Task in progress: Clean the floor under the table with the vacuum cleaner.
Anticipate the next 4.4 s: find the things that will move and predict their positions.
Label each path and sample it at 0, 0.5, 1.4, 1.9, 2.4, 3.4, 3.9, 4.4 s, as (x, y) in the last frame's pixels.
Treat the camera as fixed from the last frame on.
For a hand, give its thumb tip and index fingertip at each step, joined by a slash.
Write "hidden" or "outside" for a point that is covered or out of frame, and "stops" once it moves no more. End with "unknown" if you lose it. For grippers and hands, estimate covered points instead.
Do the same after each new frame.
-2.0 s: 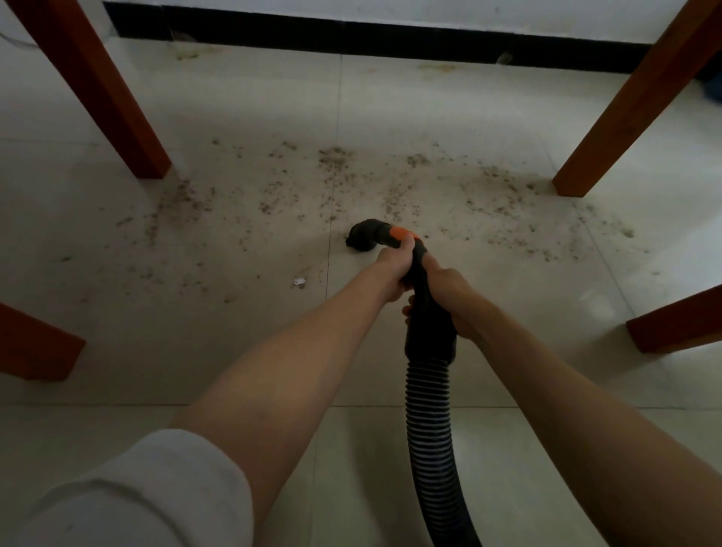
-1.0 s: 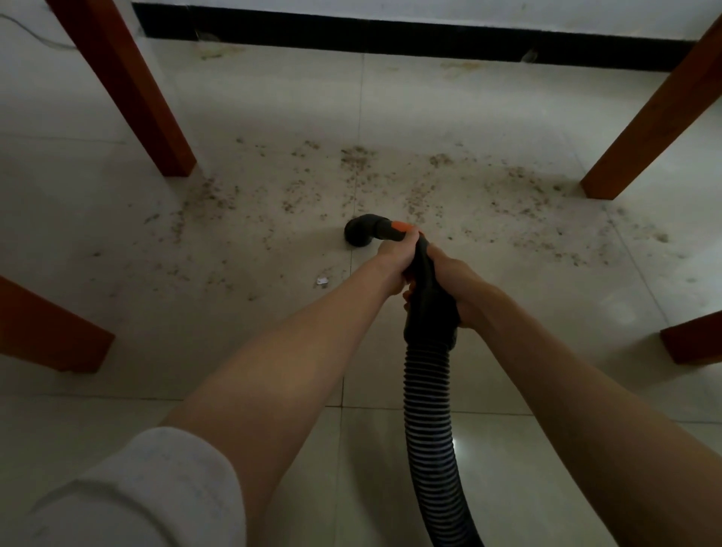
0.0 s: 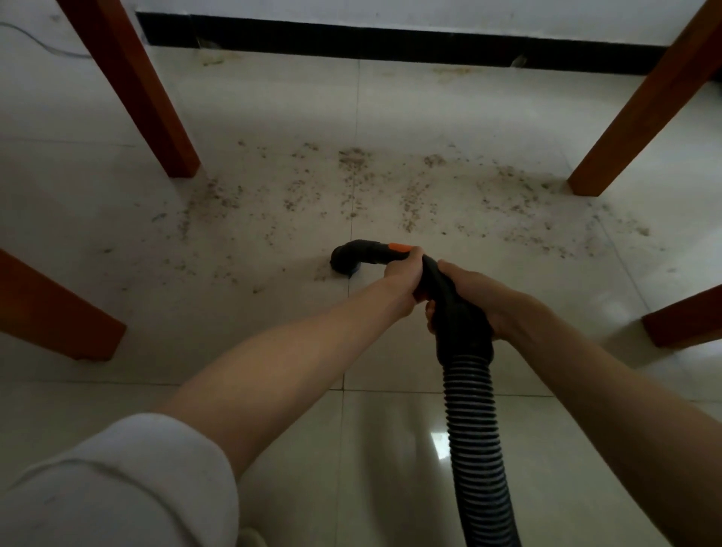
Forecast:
black vacuum hose with handle and nozzle: (460, 327) (465, 322) (423, 315) (382, 320) (342, 322) (346, 311) (322, 304) (352, 338)
left hand: (422, 250)/(423, 264) (411, 250)/(413, 269) (379, 244)/(380, 260) (361, 235)/(364, 256) (323, 237)/(332, 258) (316, 235)/(323, 251) (308, 221)/(314, 242) (310, 246)/(326, 266)
right hand: (433, 264)/(417, 302) (420, 266)/(413, 305) (385, 256)/(375, 294) (362, 253)/(348, 287) (322, 249)/(313, 283) (309, 243)/(305, 279) (303, 233)/(295, 265) (314, 268)/(309, 305)

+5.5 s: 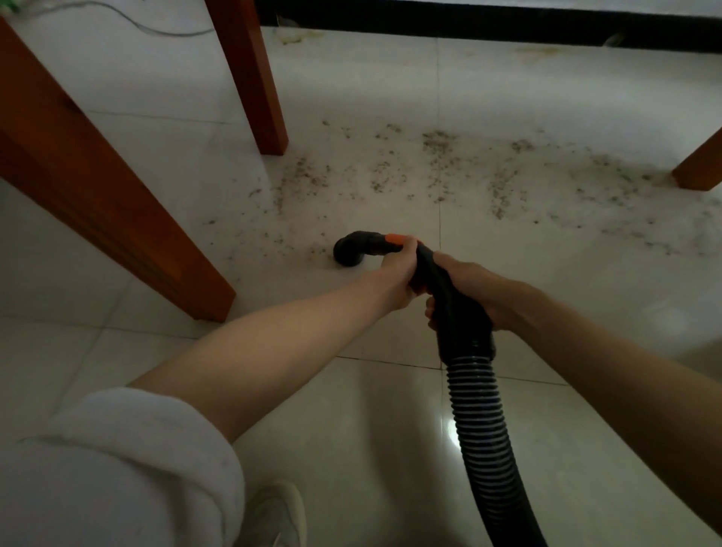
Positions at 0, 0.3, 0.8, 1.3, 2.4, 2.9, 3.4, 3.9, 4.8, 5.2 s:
black vacuum hose with handle and nozzle: (463, 324) (449, 318) (417, 291) (409, 282) (440, 305) (384, 288) (403, 293) (419, 310) (448, 329) (423, 351)
left hand: (417, 238)/(424, 254) (401, 234)/(409, 251) (383, 208)/(389, 230) (382, 196)/(383, 219) (376, 238)/(386, 251) (349, 207)/(355, 227) (354, 224)/(358, 236) (350, 241)/(362, 254) (386, 249)/(396, 261) (370, 258)/(376, 271)
right hand: (425, 255)/(419, 295) (411, 250)/(406, 292) (390, 223)/(382, 259) (388, 215)/(377, 248) (389, 243)/(390, 284) (355, 221)/(344, 258) (363, 231)/(357, 267) (363, 247)/(369, 288) (397, 260)/(401, 305) (381, 274)/(382, 313)

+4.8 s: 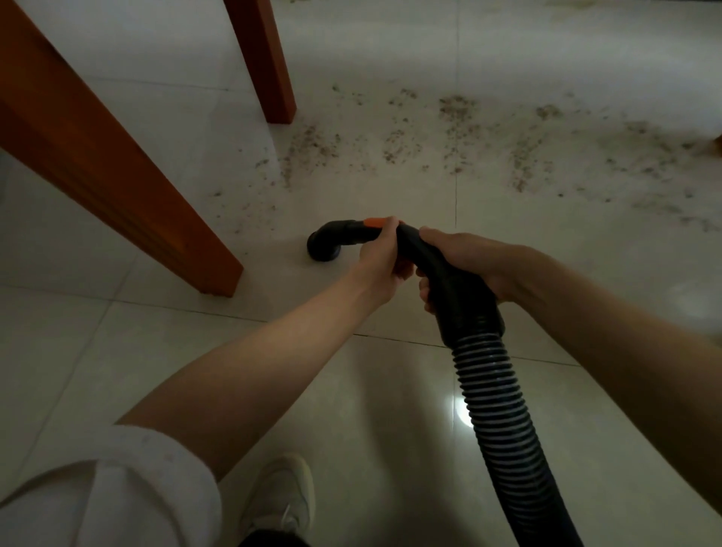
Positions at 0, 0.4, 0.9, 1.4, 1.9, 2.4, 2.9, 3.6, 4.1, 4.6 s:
black vacuum hose with handle and nozzle: (465, 307) (437, 329) (415, 335) (381, 305) (338, 298) (309, 288) (293, 295) (345, 347) (362, 340) (306, 308)
left hand: (399, 221)/(409, 234) (382, 231)/(388, 245) (365, 226)/(375, 246) (317, 216)/(327, 234) (279, 206)/(292, 225) (254, 194)/(269, 217) (248, 197)/(260, 222) (292, 234)/(309, 258) (310, 225)/(324, 243) (265, 195)/(279, 225)
right hand: (411, 232)/(415, 281) (394, 247)/(394, 289) (375, 249)/(375, 286) (325, 230)/(331, 266) (290, 221)/(298, 257) (266, 211)/(274, 248) (258, 217)/(265, 251) (308, 264)/(314, 295) (325, 257)/(330, 288) (273, 223)/(279, 257)

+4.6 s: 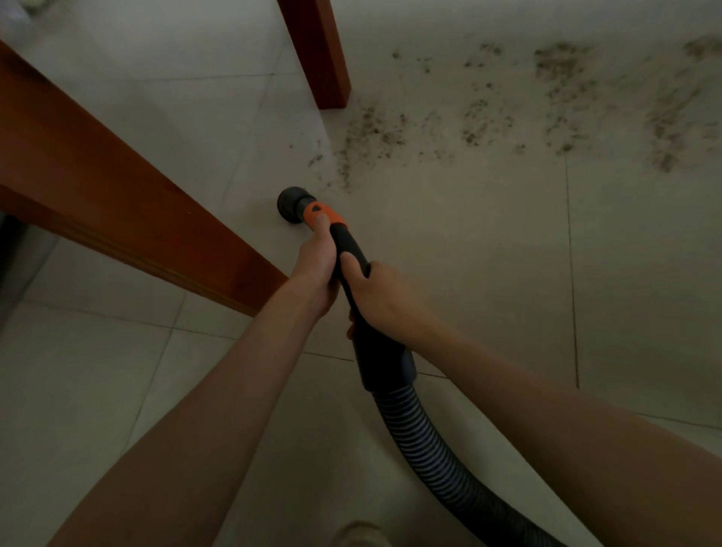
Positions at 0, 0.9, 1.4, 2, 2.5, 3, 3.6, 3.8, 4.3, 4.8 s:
black vacuum hose with handle and nozzle: (382, 355) (424, 397) (449, 396) (382, 348) (372, 352) (372, 314) (402, 281) (430, 271) (388, 311) (342, 311)
left hand: (326, 213)/(342, 244) (361, 242)/(383, 268) (389, 237)/(408, 261) (340, 203)/(364, 230) (349, 199)/(379, 236) (337, 175)/(356, 210) (351, 153)/(350, 191) (379, 152)/(383, 189) (347, 168)/(367, 216) (306, 176)/(328, 210)
right hand: (338, 252)/(347, 293) (378, 286)/(387, 325) (407, 282)/(414, 322) (346, 239)/(356, 280) (350, 248)/(349, 298) (344, 231)/(342, 281) (366, 197)/(372, 246) (396, 189)/(398, 238) (356, 231)/(364, 262) (318, 225)/(324, 255)

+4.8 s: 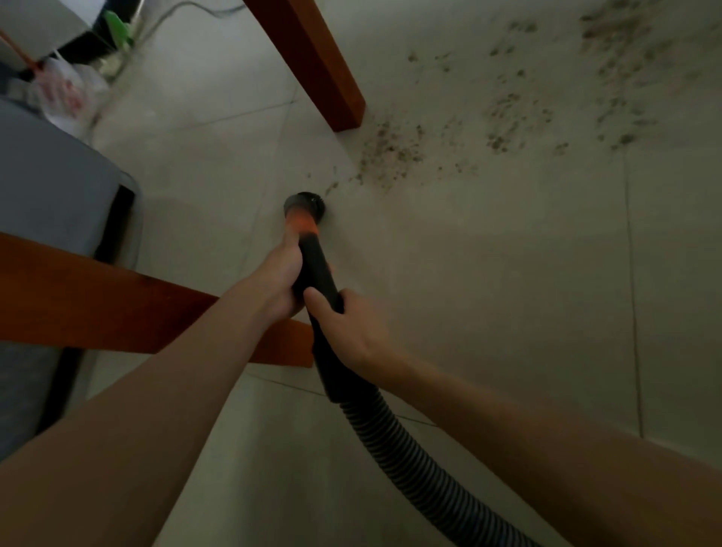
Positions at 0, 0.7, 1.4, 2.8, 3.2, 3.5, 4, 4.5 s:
black vacuum hose with handle and nozzle: (340, 370) (327, 309) (318, 299) (333, 304) (351, 340) (362, 318) (361, 260) (363, 266)
left hand: (299, 226)/(326, 257) (302, 177)/(321, 214) (305, 165)/(325, 203) (330, 158)/(345, 196) (341, 182)/(357, 227) (351, 164)/(368, 206) (336, 129)/(353, 172) (350, 128)/(368, 167)
right hand: (303, 285)/(316, 312) (302, 230)/(310, 264) (301, 217)/(302, 250) (320, 214)/(327, 249) (333, 240)/(340, 284) (344, 221)/(350, 262) (335, 177)/(344, 213) (345, 179)/(351, 214)

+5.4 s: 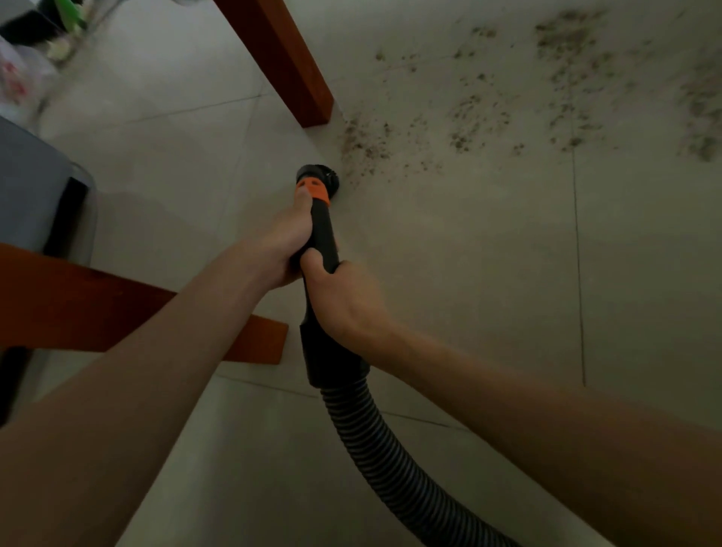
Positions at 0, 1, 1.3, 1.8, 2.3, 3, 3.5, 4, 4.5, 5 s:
black vacuum hose with handle and nozzle: (332, 355) (323, 305) (325, 276) (327, 229) (335, 236) (346, 370) (357, 355) (358, 305) (356, 243) (355, 263)
left hand: (312, 187)/(331, 229) (336, 150)/(346, 200) (339, 130)/(346, 175) (339, 90)/(335, 140) (342, 93)/(340, 137) (340, 192)/(352, 235) (364, 175)/(374, 221) (363, 146)/(373, 186) (373, 98)/(371, 135) (369, 110)/(370, 151)
right hand: (303, 248)/(311, 293) (317, 205)/(310, 232) (317, 177)/(315, 215) (323, 133)/(324, 160) (331, 141)/(332, 176) (330, 257)/(336, 305) (351, 246)/(350, 295) (354, 204)/(356, 245) (358, 150)/(351, 186) (351, 165)/(345, 205)

